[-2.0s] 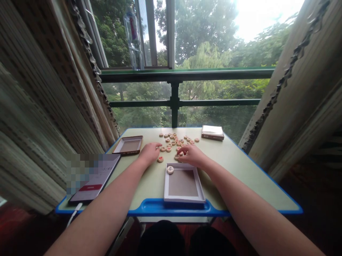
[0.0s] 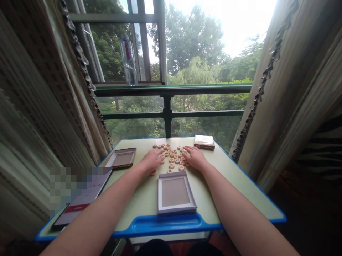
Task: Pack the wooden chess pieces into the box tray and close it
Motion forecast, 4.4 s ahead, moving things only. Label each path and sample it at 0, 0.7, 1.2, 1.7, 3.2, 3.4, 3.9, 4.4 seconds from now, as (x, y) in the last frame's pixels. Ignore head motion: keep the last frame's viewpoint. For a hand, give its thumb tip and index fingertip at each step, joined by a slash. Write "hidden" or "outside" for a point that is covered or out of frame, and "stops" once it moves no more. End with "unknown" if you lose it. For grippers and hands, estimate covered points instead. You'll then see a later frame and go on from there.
pile of round wooden chess pieces: (173, 156) (171, 156) (169, 158) (170, 158) (166, 161) (166, 161) (166, 161) (171, 163)
left hand: (165, 157)/(167, 152) (162, 157)/(167, 157) (163, 151)/(164, 145) (165, 148)/(166, 148) (154, 155)/(157, 148) (151, 151)/(156, 145) (149, 150)/(155, 147) unknown
right hand: (183, 153)/(182, 148) (178, 156)/(176, 150) (176, 156)/(172, 152) (176, 157)/(172, 156) (181, 156)/(177, 156) (180, 156)/(176, 156) (180, 156)/(176, 157) (179, 153)/(177, 149)

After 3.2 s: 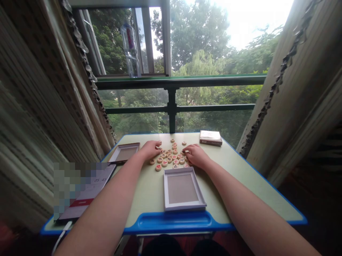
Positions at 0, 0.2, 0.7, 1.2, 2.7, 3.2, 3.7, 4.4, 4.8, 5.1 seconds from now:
left hand: (159, 150)/(162, 144) (155, 146)/(161, 140) (153, 146)/(159, 143) unknown
right hand: (187, 152)/(182, 151) (186, 152)/(182, 152) (186, 152)/(182, 152) (185, 148)/(182, 144) (177, 152)/(175, 148) (178, 152)/(179, 153) (179, 154)/(179, 153) (177, 154)/(177, 149) (179, 152)/(178, 148) (182, 151)/(178, 150)

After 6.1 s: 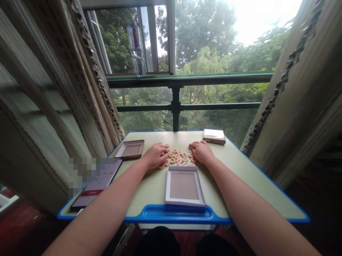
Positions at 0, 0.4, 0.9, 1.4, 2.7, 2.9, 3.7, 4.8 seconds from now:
pile of round wooden chess pieces: (178, 158) (178, 158) (178, 158) (178, 158) (180, 157) (182, 157) (175, 157) (168, 158)
left hand: (169, 153)/(168, 156) (169, 153)/(168, 156) (169, 153)/(168, 156) (160, 150)/(167, 145) (169, 151)/(170, 150) (174, 157)/(174, 155) (169, 156)/(169, 159) (151, 156)/(158, 151)
right hand: (192, 146)/(189, 145) (187, 149)/(188, 148) (191, 149)/(185, 147) (199, 150)/(199, 147) (199, 153)/(192, 148) (198, 153)/(191, 149) (182, 163)/(180, 163) (177, 169)/(174, 168)

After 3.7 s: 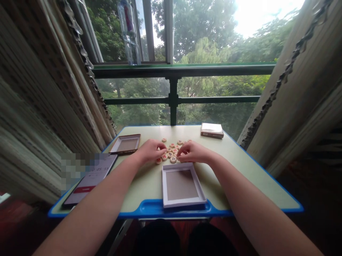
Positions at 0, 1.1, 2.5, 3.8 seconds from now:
pile of round wooden chess pieces: (172, 151) (165, 152) stops
left hand: (167, 150)/(166, 153) (148, 151)/(155, 145) (155, 146)/(157, 145) (159, 147)/(157, 145)
right hand: (179, 158)/(178, 157) (174, 163)/(172, 162) (175, 164)/(174, 165) (174, 161)/(173, 163)

